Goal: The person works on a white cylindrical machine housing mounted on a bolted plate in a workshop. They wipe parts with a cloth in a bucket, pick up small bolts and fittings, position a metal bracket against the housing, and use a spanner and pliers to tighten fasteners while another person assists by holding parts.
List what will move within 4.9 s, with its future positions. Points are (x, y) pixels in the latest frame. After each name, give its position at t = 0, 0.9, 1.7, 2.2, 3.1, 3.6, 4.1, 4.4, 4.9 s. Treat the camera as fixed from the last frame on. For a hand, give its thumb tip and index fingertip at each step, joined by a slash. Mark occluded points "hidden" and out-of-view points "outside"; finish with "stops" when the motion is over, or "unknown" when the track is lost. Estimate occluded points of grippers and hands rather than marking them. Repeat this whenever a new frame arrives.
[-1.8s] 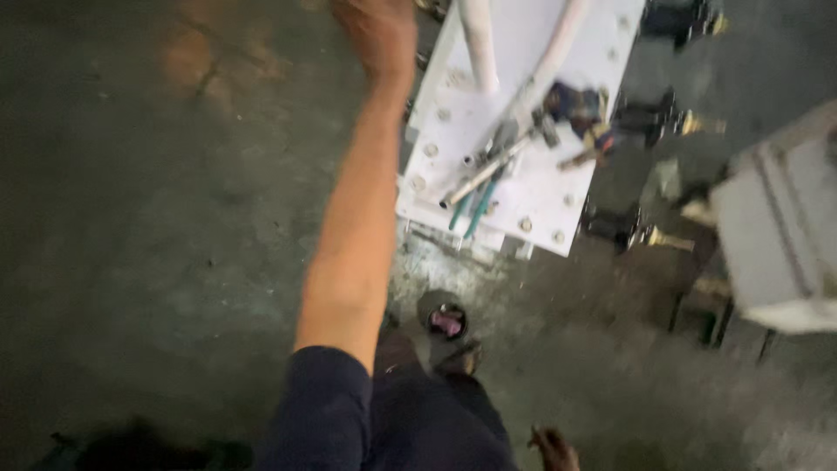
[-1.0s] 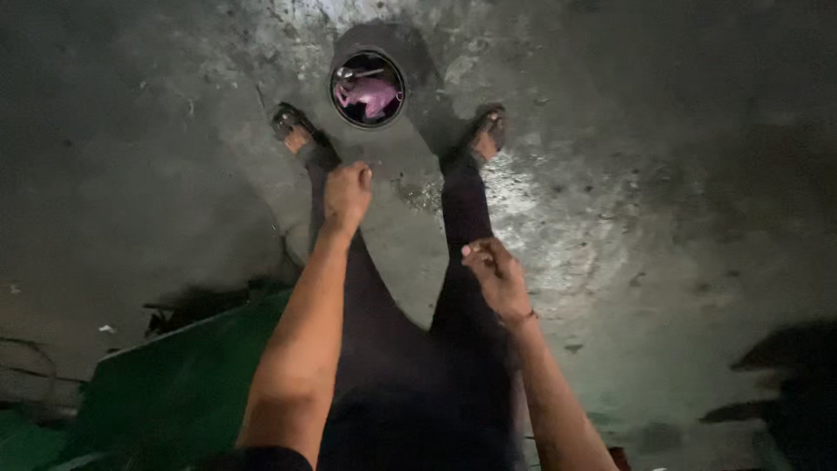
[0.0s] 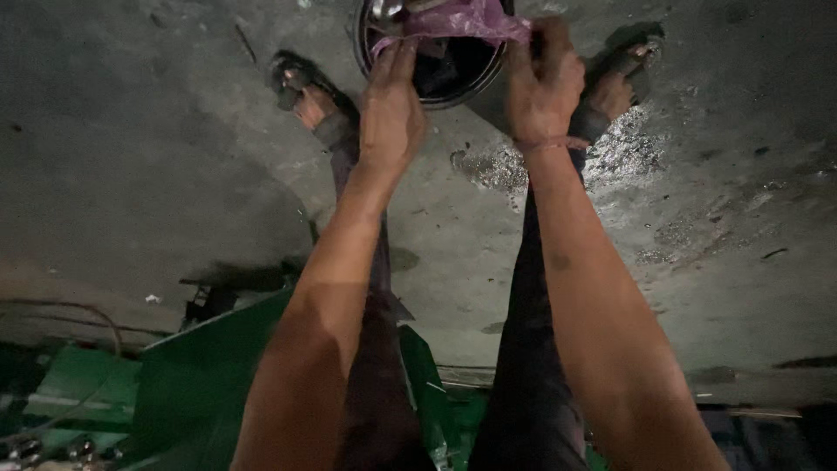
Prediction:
pink plastic bag: (451, 21) (466, 57) (453, 71) (457, 76) (456, 64) (449, 75) (439, 70) (441, 66) (415, 87)
small steel nuts: hidden hidden hidden hidden hidden hidden (457, 80) (453, 77) (466, 242)
left hand: (408, 73)/(417, 20) (467, 47)/(463, 37) (444, 81)/(440, 74) (457, 63)/(460, 50) (463, 45)/(457, 24) (467, 69)/(464, 60) (448, 67)/(463, 66) (444, 67)/(464, 62) (461, 239)/(470, 235)
right hand: (515, 41)/(527, 36) (486, 97)/(494, 93) (478, 116)/(485, 128) (494, 114)/(497, 125) (504, 100)/(502, 107) (502, 96)/(502, 103) (495, 85)/(497, 92) (504, 71)/(504, 80) (504, 247)/(507, 230)

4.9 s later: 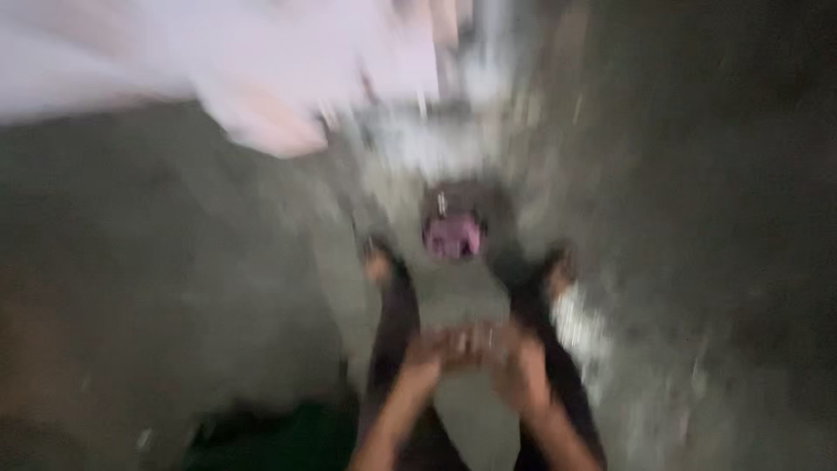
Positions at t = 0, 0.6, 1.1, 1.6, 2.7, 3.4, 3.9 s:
small steel nuts: (463, 341) (306, 333) (20, 330) hidden hidden hidden hidden
left hand: (459, 336)/(465, 340) (321, 328)/(338, 317) (29, 335)/(63, 322) outside outside outside outside
right hand: (486, 338)/(487, 324) (299, 390)/(287, 350) (22, 403)/(30, 387) (159, 262)/(180, 247) outside (72, 221)/(104, 217) (165, 290)/(194, 286)

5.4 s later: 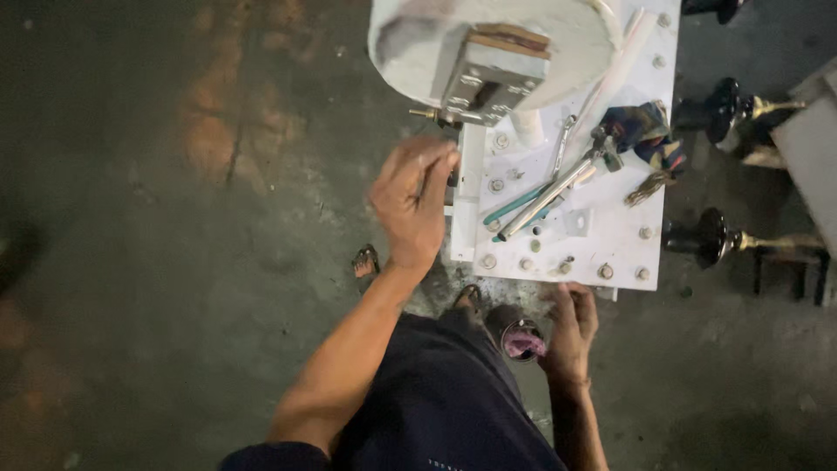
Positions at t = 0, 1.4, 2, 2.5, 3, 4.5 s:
small steel nuts: hidden (480, 188) (471, 170) (472, 172) hidden hidden
left hand: (452, 163)/(454, 155) (454, 147)/(463, 154) (453, 156)/(463, 165) (465, 179)/(474, 178) (454, 174)/(461, 180) (440, 172)/(448, 186)
right hand: (560, 291)/(557, 290) (472, 197)/(490, 198) (467, 181)/(481, 180) (469, 183)/(482, 178) (468, 215)/(497, 214) (483, 258)/(493, 260)

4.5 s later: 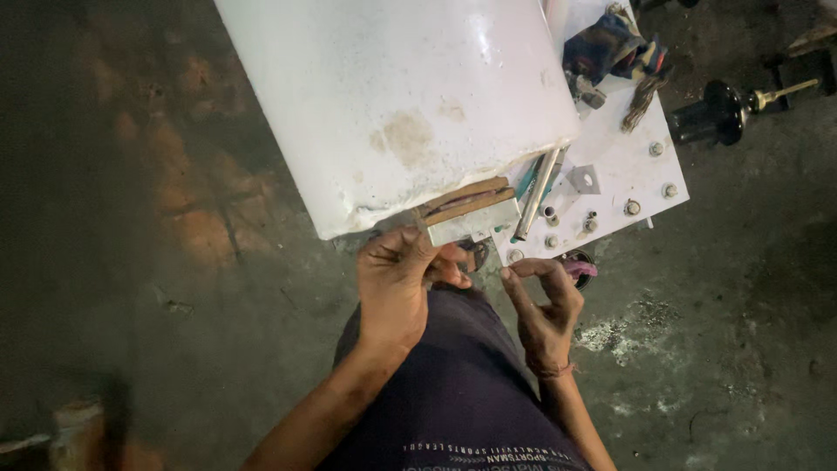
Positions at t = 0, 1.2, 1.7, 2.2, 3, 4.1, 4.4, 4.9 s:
left hand: (428, 238)/(441, 246) (408, 250)/(420, 251) (479, 285)/(484, 278) (496, 277)/(496, 273) (488, 206)/(505, 220) (417, 251)/(431, 237) (376, 286)/(383, 286) (266, 332)/(271, 323)
right hand: (505, 274)/(516, 272) (560, 245)/(572, 242) (534, 232)/(543, 226) (540, 230)/(550, 228) (578, 230)/(589, 225) (480, 241)/(513, 241) (426, 263)/(459, 244) (509, 273)/(521, 268)

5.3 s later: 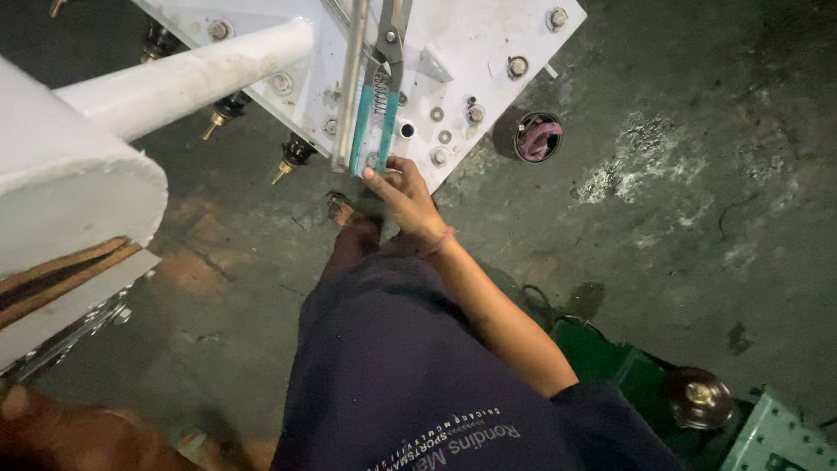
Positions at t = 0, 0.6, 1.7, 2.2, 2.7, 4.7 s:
teal-handled snips: (385, 76) (382, 57) (541, 68) (510, 40) (509, 27) (579, 30)
right hand: (375, 173)/(382, 160) (362, 110)/(359, 131) (567, 64)/(579, 95) (529, 93)/(549, 95) (535, 87)/(557, 77) (495, 323)/(500, 317)

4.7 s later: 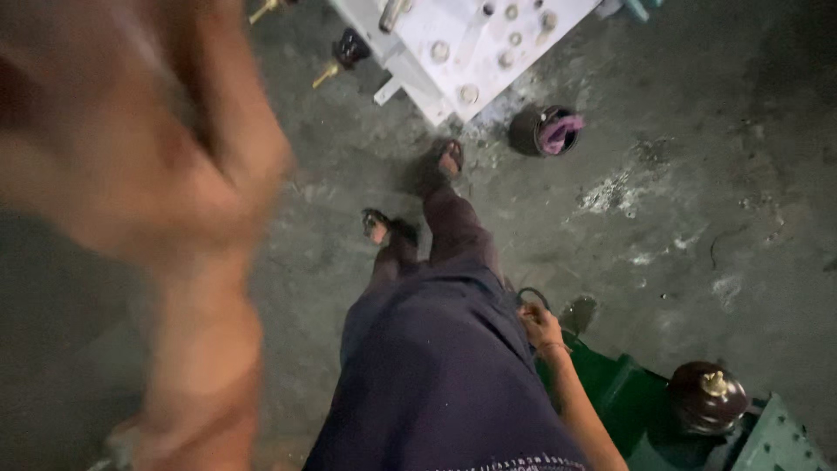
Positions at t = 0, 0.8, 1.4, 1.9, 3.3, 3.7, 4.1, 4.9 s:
teal-handled snips: (636, 8) outside outside outside outside outside outside outside
right hand: (512, 304)/(516, 301) (580, 56)/outside (686, 32)/outside (580, 69)/(613, 24) (571, 27)/outside (577, 10)/outside (606, 6)/outside (390, 111)/(387, 93)

